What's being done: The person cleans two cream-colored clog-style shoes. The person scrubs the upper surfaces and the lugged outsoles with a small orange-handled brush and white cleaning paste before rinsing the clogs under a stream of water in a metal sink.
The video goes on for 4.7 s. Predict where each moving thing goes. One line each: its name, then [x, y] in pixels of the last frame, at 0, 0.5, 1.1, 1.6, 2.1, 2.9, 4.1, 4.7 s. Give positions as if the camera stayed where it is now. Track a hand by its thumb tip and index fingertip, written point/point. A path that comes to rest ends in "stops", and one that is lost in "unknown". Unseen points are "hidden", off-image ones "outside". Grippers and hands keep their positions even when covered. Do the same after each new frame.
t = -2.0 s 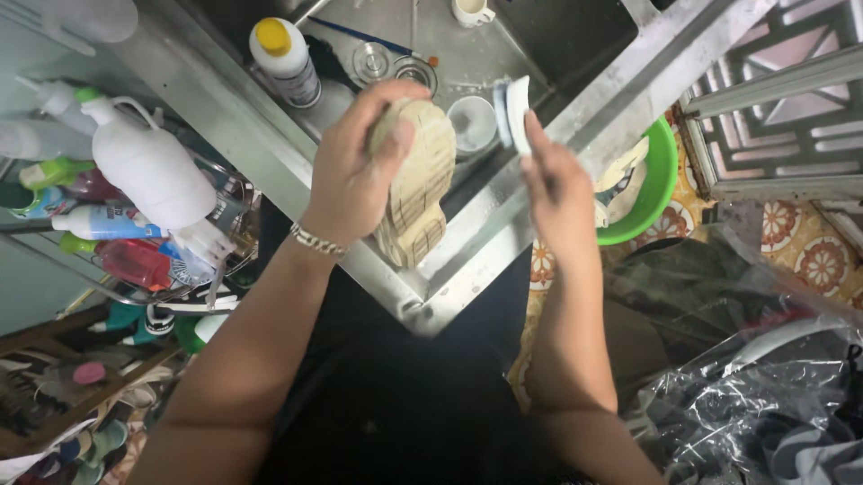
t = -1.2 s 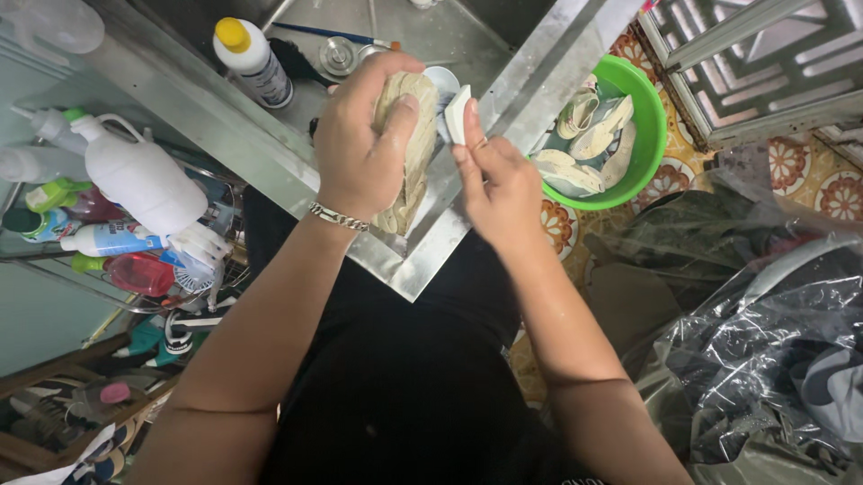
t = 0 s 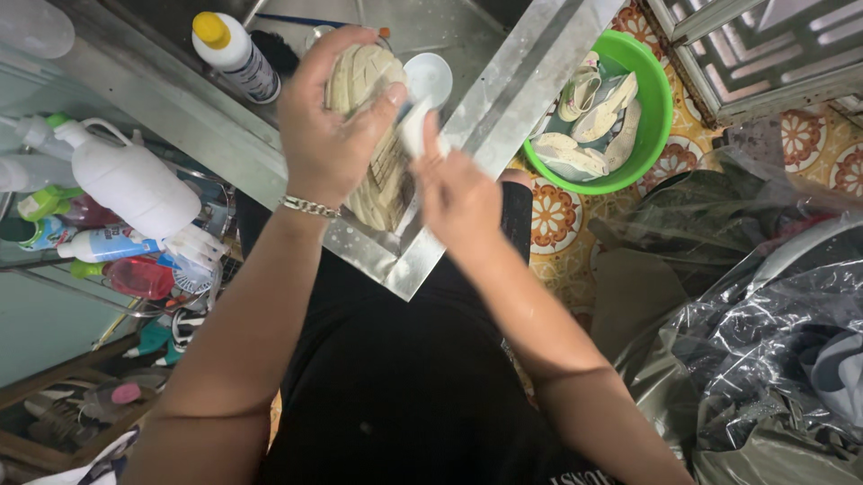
cream clog shoe: [376, 139] [377, 140] [382, 135] [378, 136] [373, 116] [376, 116] [368, 114] [369, 112]
white scrub brush: [417, 131] [426, 128] [427, 125] [417, 140] [382, 164] [384, 163] [390, 149] [394, 143]
left hand: [390, 91]/[372, 46] [384, 84]/[369, 31] [392, 85]/[373, 31] [384, 81]/[368, 34] [376, 71]/[359, 24] [383, 73]/[369, 32] [379, 64]/[359, 31] [381, 62]/[359, 29]
right hand: [417, 165]/[424, 120] [430, 156]/[434, 113] [427, 155]/[435, 104] [416, 168]/[427, 125] [391, 199]/[394, 157] [420, 158]/[427, 115] [403, 185]/[400, 141] [408, 178]/[408, 133]

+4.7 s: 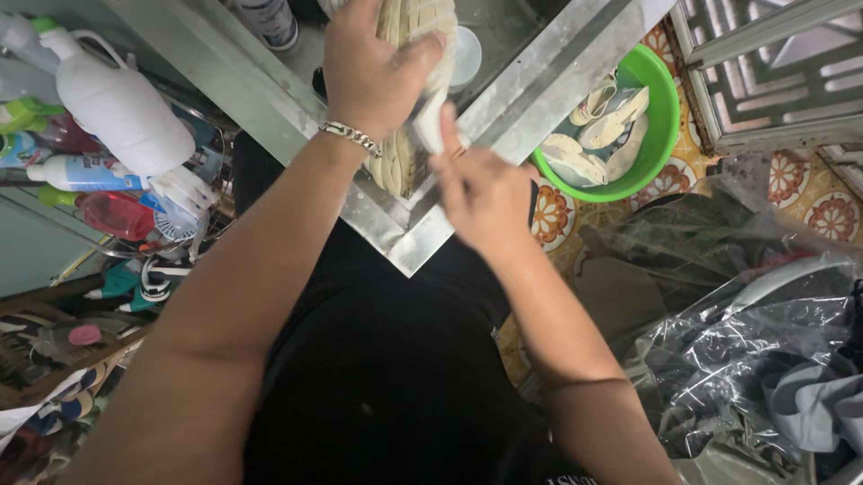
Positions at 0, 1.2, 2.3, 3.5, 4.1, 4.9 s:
cream clog shoe: [411, 88] [409, 96] [411, 91] [424, 99] [433, 103] [431, 110]
white scrub brush: [430, 124] [436, 122] [432, 128] [452, 131] [423, 149] [454, 143]
left hand: [433, 38]/[417, 1] [427, 42]/[409, 8] [429, 38]/[406, 4] [435, 49]/[432, 31] [448, 61]/[443, 29] [451, 71]/[442, 22]
right hand: [438, 161]/[447, 116] [440, 153]/[450, 107] [436, 164]/[444, 116] [447, 150]/[444, 119] [444, 165]/[416, 150] [457, 157]/[446, 143]

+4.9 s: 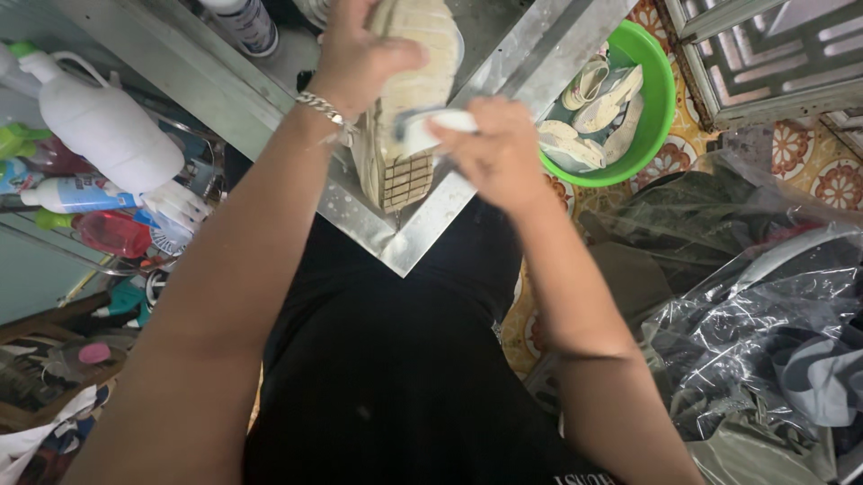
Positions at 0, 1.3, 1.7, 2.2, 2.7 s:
cream clog shoe: [407, 97] [439, 103] [429, 103] [431, 113] [435, 107]
white scrub brush: [431, 129] [409, 176] [419, 171] [473, 160] [413, 187]
left hand: [424, 54]/[411, 3] [459, 69]/[448, 9] [445, 63]/[431, 7] [453, 68]/[443, 8] [452, 68]/[449, 14]
right hand: [436, 145]/[423, 130] [437, 194]/[408, 182] [443, 189]/[418, 170] [473, 179]/[459, 147] [429, 211]/[417, 189]

